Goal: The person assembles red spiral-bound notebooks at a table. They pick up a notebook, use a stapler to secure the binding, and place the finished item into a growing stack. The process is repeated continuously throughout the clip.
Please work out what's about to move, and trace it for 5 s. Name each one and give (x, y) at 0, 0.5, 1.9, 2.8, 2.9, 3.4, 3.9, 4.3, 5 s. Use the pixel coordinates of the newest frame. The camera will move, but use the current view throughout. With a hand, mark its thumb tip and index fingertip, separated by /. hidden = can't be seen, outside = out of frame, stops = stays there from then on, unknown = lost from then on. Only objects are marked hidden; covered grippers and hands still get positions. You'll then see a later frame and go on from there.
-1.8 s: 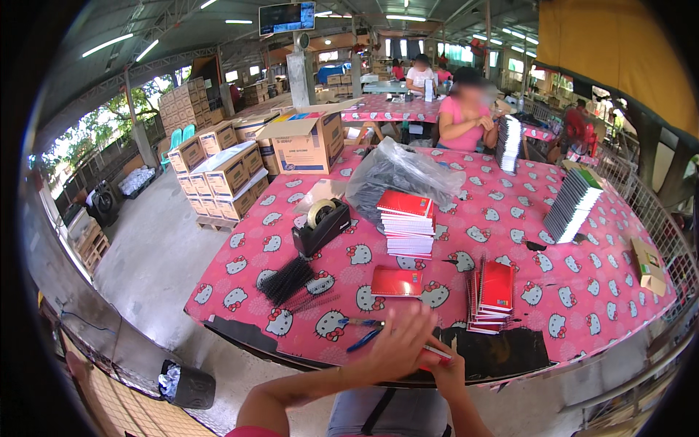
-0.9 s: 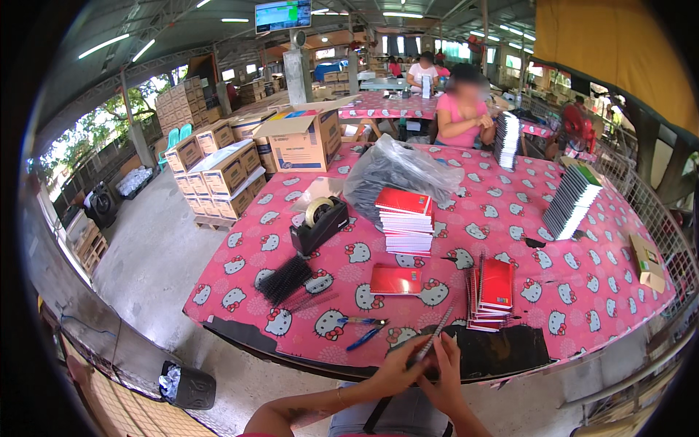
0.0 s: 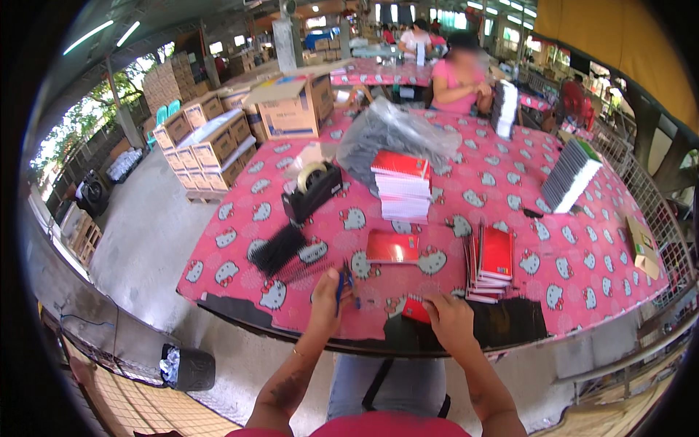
red spiral notebook: (423, 312) (425, 312) (498, 252) stops
red spiral notebook: (400, 165) (400, 165) (436, 308) (430, 315) (427, 313) (427, 313) (428, 318) (429, 326) (431, 325)
blue-handled pliers: (347, 285) (399, 322) (363, 293) stops
black spiral coil: hidden hidden hidden (354, 293) (380, 310) (379, 304) (379, 299) (392, 306) (404, 303)
left hand: (335, 273)/(344, 269) (388, 313)/(401, 315) (417, 306)/(425, 281) (364, 295)/(367, 277) (393, 313)/(393, 292) (388, 307)/(392, 294) (390, 306)/(394, 295) (405, 321)/(404, 309) (412, 317)/(418, 306)
right hand: (428, 306)/(429, 298) (425, 306)/(426, 298) (444, 314)/(452, 300) (438, 319)/(441, 309) (435, 320)/(435, 310) (435, 319)/(432, 309) (437, 323)/(433, 313) (439, 332)/(435, 320) (442, 329)/(440, 317)

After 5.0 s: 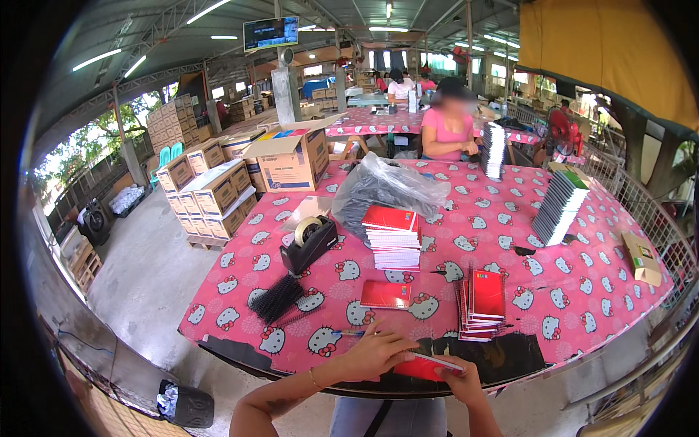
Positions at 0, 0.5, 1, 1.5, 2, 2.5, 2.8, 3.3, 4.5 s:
red spiral notebook: (425, 366) (421, 370) (427, 367) (434, 370) (440, 368) (430, 371) (418, 356) (413, 353) (415, 350)
blue-handled pliers: (358, 336) (358, 336) (358, 336) (358, 336) (358, 336) (358, 336) (354, 337) (386, 355) (380, 351)
black spiral coil: (398, 347) (402, 352) (415, 348) (426, 349) (435, 358) (435, 353) hidden hidden hidden
left hand: (406, 360)/(412, 349) (406, 363)/(410, 353) (423, 364)/(418, 325) (441, 372)/(438, 331) (450, 382)/(451, 338) (422, 371)/(427, 351) (388, 346)/(389, 323) (394, 355)/(393, 344) (386, 357)/(390, 343)
right hand: (436, 370)/(435, 358) (432, 373)/(431, 362) (434, 367)/(435, 353) (434, 369)/(436, 348) (433, 371)/(435, 347) (413, 386)/(434, 352) (424, 353)/(425, 345) (418, 349)/(420, 341) (418, 349)/(422, 335)

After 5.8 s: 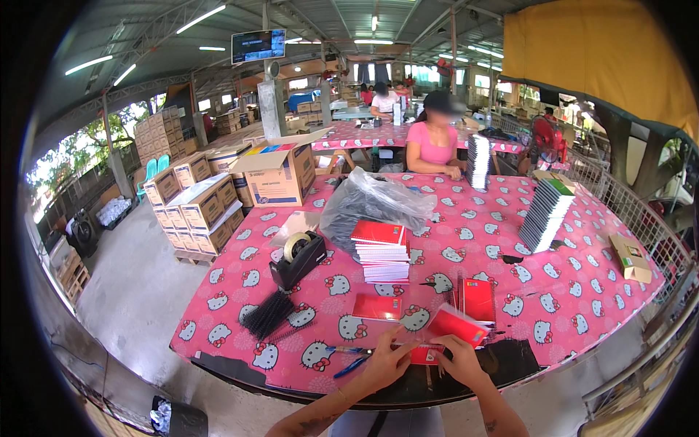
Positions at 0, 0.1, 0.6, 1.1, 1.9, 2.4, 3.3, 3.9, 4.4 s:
red spiral notebook: (458, 327) (458, 327) (442, 351) (415, 373) (490, 285) (471, 297) stops
red spiral notebook: (422, 354) (423, 352) (414, 368) (406, 388) (409, 387) (416, 371) (411, 374) stops
black spiral coil: hidden hidden hidden hidden hidden (293, 329) (290, 330) (376, 365) (366, 363)
left hand: (408, 357)/(418, 342) (407, 353)/(414, 338) (396, 368)/(404, 358) (389, 382)/(397, 374) (390, 381)/(398, 374) (399, 371)/(407, 361) (298, 327)/(293, 323) (398, 378)/(388, 354) (383, 372)/(384, 360)
right hand: (433, 354)/(434, 342) (437, 349)/(438, 338) (440, 348)/(441, 326) (413, 371)/(420, 347) (492, 277)/(511, 254) (423, 385)/(426, 366) (421, 378)/(419, 367) (422, 378)/(418, 367) (421, 382)/(418, 373)

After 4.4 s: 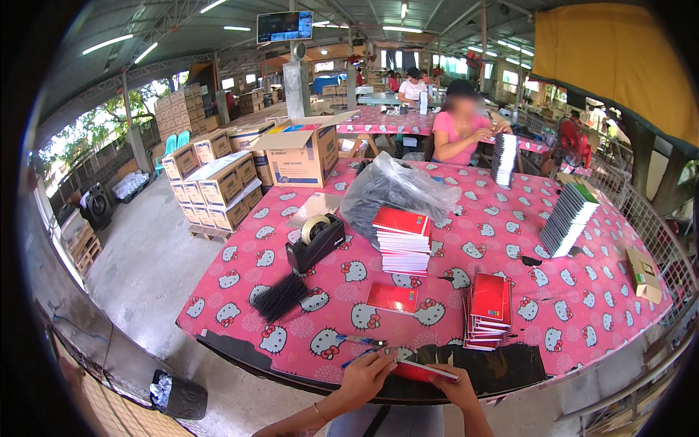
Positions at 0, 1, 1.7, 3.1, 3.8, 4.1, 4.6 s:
red spiral notebook: (423, 373) (426, 376) (425, 371) (434, 378) stops
black spiral coil: (379, 356) (382, 357) (383, 354) (414, 360) (423, 370) (427, 369) (434, 375)
left hand: (394, 367)/(396, 354) (398, 364)/(400, 352) (396, 362)/(399, 352) (421, 392)/(416, 361) (433, 375)/(427, 337) (440, 382)/(436, 343) (433, 390)/(438, 361)

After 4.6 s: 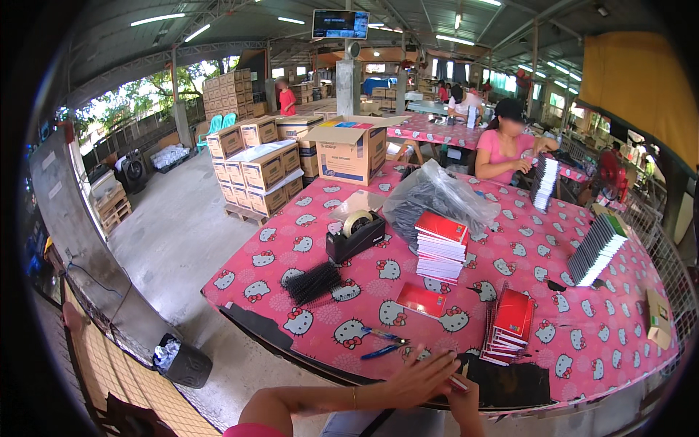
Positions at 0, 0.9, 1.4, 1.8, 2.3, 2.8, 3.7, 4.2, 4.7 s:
red spiral notebook: (451, 383) (443, 366) (443, 371) (442, 371) (443, 363) (443, 362) (452, 359) (517, 311) (517, 311)
red spiral notebook: (422, 299) (422, 299) (422, 299) (422, 299) (422, 299) (422, 299) (422, 299) (427, 307) (424, 321)
blue-handled pliers: (386, 343) (386, 343) (386, 343) (386, 343) (384, 348) (405, 346) (401, 352) (387, 339) (387, 339)
black spiral coil: (450, 376) (453, 362) hidden hidden hidden hidden hidden hidden hidden
left hand: (444, 394)/(454, 366) (447, 412)/(457, 377) (439, 371)/(448, 362) (439, 367)/(447, 350) (385, 354)/(386, 332) (396, 344)/(408, 341) (400, 362)/(405, 352) (421, 314)/(427, 292) (426, 326)/(432, 300)
right hand: (441, 386)/(443, 376) (452, 375)/(451, 368) (449, 373)/(450, 364) (445, 369)/(448, 358) (447, 362)/(452, 352) (449, 358)/(452, 350) (461, 352)/(466, 345) (549, 310)/(558, 304) (445, 359)/(441, 353)

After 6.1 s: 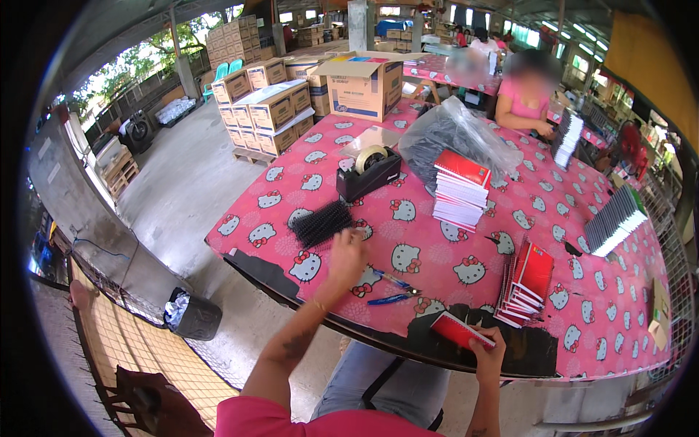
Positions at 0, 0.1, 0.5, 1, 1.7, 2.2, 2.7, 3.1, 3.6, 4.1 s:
red spiral notebook: (461, 332) (458, 330) (456, 327) (456, 326) (453, 329) (456, 329) (465, 333) (456, 340) (466, 341) (476, 325)
black spiral coil: (345, 240) (341, 239) (420, 304) (416, 300) (421, 301) (438, 302) (452, 311) (448, 322) (463, 331) (490, 318)
left hand: (367, 254)/(366, 242) (361, 246)/(360, 235) (426, 314)/(429, 303) (427, 312)/(430, 303) (430, 320)/(437, 304) (436, 324)/(445, 299) (441, 355)/(452, 320) (456, 340)/(465, 299) (461, 367)/(475, 328) (468, 371)/(476, 329)
right hand: (471, 339)/(476, 333) (468, 338)/(472, 330) (458, 339)/(459, 328) (460, 335)/(459, 324) (457, 337)/(457, 326) (460, 336)/(461, 323) (463, 337)/(465, 323) (455, 340)/(456, 326) (461, 338)/(461, 328) (478, 336)/(496, 314)

